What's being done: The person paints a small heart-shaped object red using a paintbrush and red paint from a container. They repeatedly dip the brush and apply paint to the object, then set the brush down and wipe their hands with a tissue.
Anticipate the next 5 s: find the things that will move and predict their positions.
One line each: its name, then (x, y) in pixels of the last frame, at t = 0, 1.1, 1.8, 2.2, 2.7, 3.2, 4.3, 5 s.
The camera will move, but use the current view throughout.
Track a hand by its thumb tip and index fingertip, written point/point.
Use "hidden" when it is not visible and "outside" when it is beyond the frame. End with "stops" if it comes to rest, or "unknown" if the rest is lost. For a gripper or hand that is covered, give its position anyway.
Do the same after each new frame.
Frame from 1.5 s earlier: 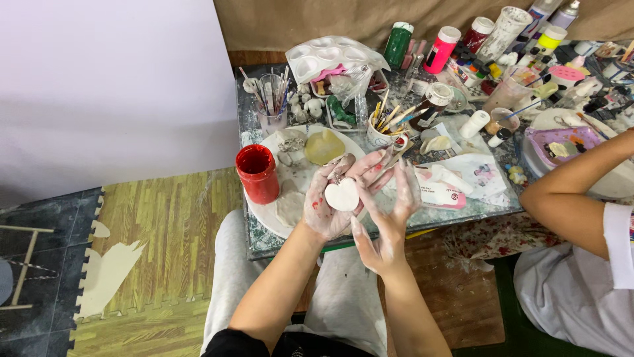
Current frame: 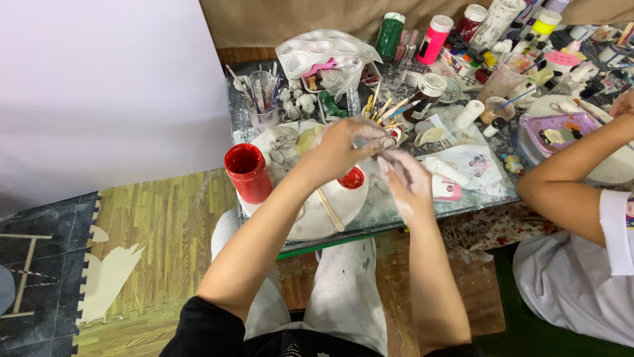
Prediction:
red paint jar: (249, 174) (249, 174) (249, 174) (249, 174) (249, 174) (249, 174) (266, 193) (309, 176)
white jar lid: (350, 178) (350, 178) (350, 178) (350, 178) (350, 178) (361, 168) (285, 180) (336, 161)
left hand: (380, 148)/(386, 140) (371, 112)/(378, 110) (363, 107)/(368, 103) (364, 107)/(373, 100) (317, 135)/(316, 102) (250, 206)/(221, 167) (268, 221)/(263, 173) (310, 212)/(311, 158)
right hand: (384, 170)/(385, 155) (385, 127)/(387, 118) (378, 129)/(380, 121) (378, 134)/(376, 122) (370, 192)/(367, 151) (354, 190)/(368, 152) (293, 206)/(257, 168) (328, 167)/(329, 135)

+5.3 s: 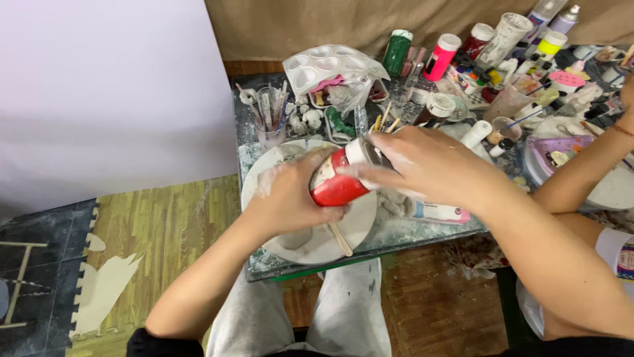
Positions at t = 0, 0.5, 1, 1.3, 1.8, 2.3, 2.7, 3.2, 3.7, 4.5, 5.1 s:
red paint jar: (340, 178) (306, 137) (242, 124) (215, 120) (244, 173) (388, 196) (417, 214) (405, 200) (402, 206) stops
white jar lid: (368, 162) (332, 113) (246, 91) (215, 97) (243, 158) (392, 185) (421, 208) (411, 191) (412, 197) stops
crumpled white tissue: (396, 202) (396, 202) (396, 202) (396, 202) (396, 202) (413, 182) (426, 168) (444, 155) (350, 156) (282, 210) (264, 212)
wooden tool with wire loop: hidden hidden hidden hidden hidden (432, 137) (432, 137) hidden hidden hidden (412, 116)
left hand: (339, 218)/(337, 159) (314, 173)/(301, 103) (268, 152)/(245, 91) (248, 140)/(201, 88) (273, 196)/(246, 140) (396, 223)/(395, 163) (410, 235)/(416, 184) (404, 215)/(396, 162) (350, 146)/(354, 135) (289, 179)/(284, 200) (260, 185)/(273, 185)
right hand: (367, 177)/(389, 155) (329, 133)/(330, 76) (244, 94)/(236, 67) (204, 120)/(199, 65) (379, 152)/(374, 128) (385, 199)/(390, 176) (422, 176)/(437, 167) (453, 160)/(462, 149) (428, 148)/(429, 137) (430, 154)/(431, 151) (425, 122)/(423, 118)

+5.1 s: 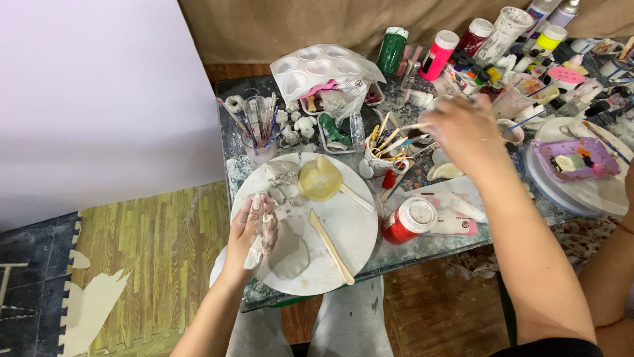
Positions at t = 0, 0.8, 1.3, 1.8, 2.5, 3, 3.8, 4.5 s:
crumpled white tissue: (261, 238) (266, 228) (264, 280) (252, 249) (230, 264) (267, 274) (275, 274) (388, 249)
wooden tool with wire loop: (416, 126) (387, 140) (403, 149) stops
left hand: (255, 207)/(269, 206) (245, 203)/(235, 189) (211, 232)/(245, 182) (232, 224)/(267, 186) (206, 239)/(244, 189) (239, 238)/(231, 192) (236, 232)/(269, 190) (208, 252)/(222, 214)
right hand: (430, 132)/(428, 127) (397, 139)/(388, 125) (261, 256)/(244, 214) (248, 268)/(214, 250) (243, 280)/(240, 263) (271, 282)/(263, 265) (287, 288)/(281, 284) (383, 252)/(385, 239)

